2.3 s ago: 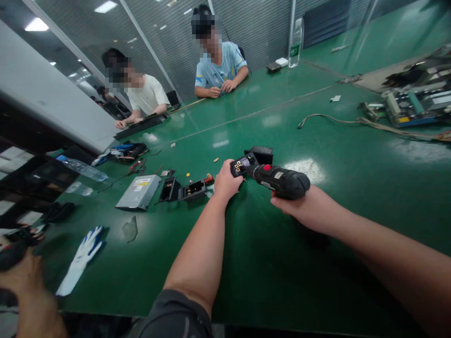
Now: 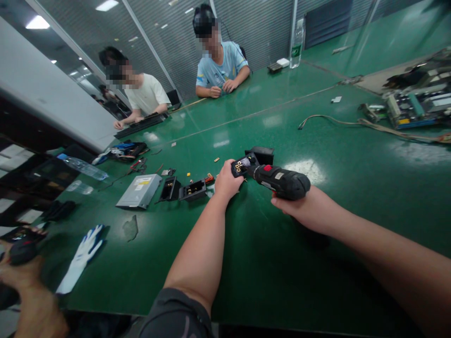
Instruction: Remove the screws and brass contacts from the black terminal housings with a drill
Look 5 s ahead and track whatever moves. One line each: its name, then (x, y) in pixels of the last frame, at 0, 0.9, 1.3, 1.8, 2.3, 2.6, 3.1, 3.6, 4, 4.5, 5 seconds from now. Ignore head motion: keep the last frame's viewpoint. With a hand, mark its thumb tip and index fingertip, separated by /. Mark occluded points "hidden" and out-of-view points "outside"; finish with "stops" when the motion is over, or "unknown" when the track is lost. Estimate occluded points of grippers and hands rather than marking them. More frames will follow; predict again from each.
black and red cordless drill: (283, 183) (284, 183) (285, 183) (291, 183) (289, 182) (290, 182) (291, 181) stops
right hand: (271, 199)/(269, 190) (273, 199)/(271, 193) (274, 199)/(275, 197) (273, 200)/(272, 193) stops

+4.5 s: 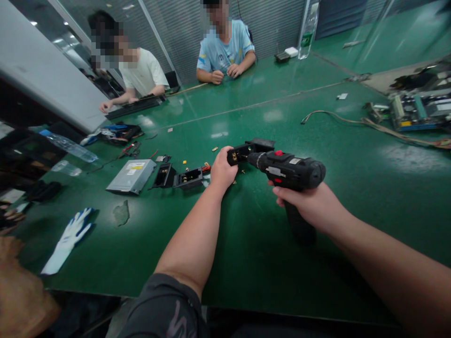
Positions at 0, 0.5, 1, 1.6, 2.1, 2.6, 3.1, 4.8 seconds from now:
black and red cordless drill: (292, 174) (295, 173) (293, 172) (296, 169) (299, 163) (300, 163) (297, 166) (302, 163)
right hand: (271, 192)/(272, 183) (272, 190)/(273, 185) (272, 190)/(272, 180) (278, 179)/(277, 174) (285, 173)/(280, 170) (288, 172)/(281, 170) (281, 179)/(278, 172) (287, 177)/(282, 171)

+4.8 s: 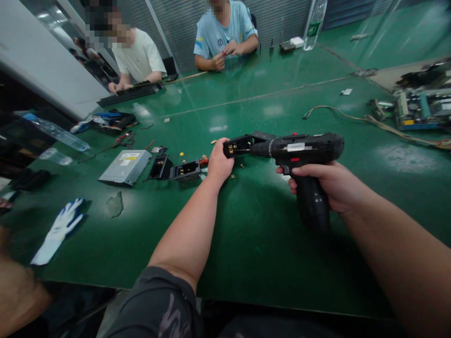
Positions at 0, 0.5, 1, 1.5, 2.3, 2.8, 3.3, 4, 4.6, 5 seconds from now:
black and red cordless drill: (306, 157) (305, 156) (302, 159) (299, 162) (298, 163) (296, 165) (297, 165) (296, 166) (291, 170) (295, 171)
black terminal housing with brass contacts: (236, 146) (238, 146) (237, 147) (237, 147) (239, 146) (241, 146) (241, 146) (242, 150) stops
left hand: (229, 158)/(230, 142) (231, 158)/(232, 141) (230, 158)/(232, 142) (231, 158)/(232, 141) (232, 158)/(233, 143) (233, 158)/(235, 143) (235, 158)/(235, 143) (237, 160)/(238, 145) (238, 161)/(239, 145) (237, 165)/(236, 147)
right hand: (288, 172)/(283, 165) (286, 170)/(284, 163) (282, 174)/(280, 165) (280, 176)/(278, 170) (276, 178)/(277, 166) (276, 180)/(276, 167) (276, 180)/(277, 173) (275, 181)/(273, 173) (271, 187)/(271, 173) (271, 192)/(271, 182)

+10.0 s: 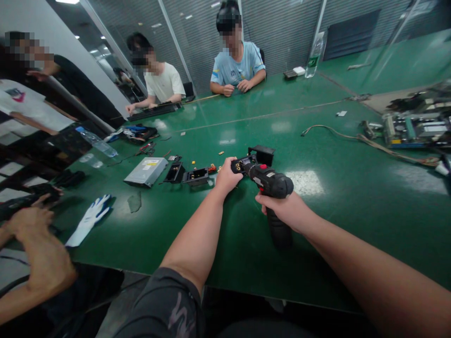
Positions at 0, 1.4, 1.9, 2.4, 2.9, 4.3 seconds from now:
right hand: (255, 199)/(259, 193) (256, 195)/(256, 188) (257, 194)/(256, 181) (257, 194)/(257, 186) (256, 194)/(254, 181) (257, 194)/(258, 188)

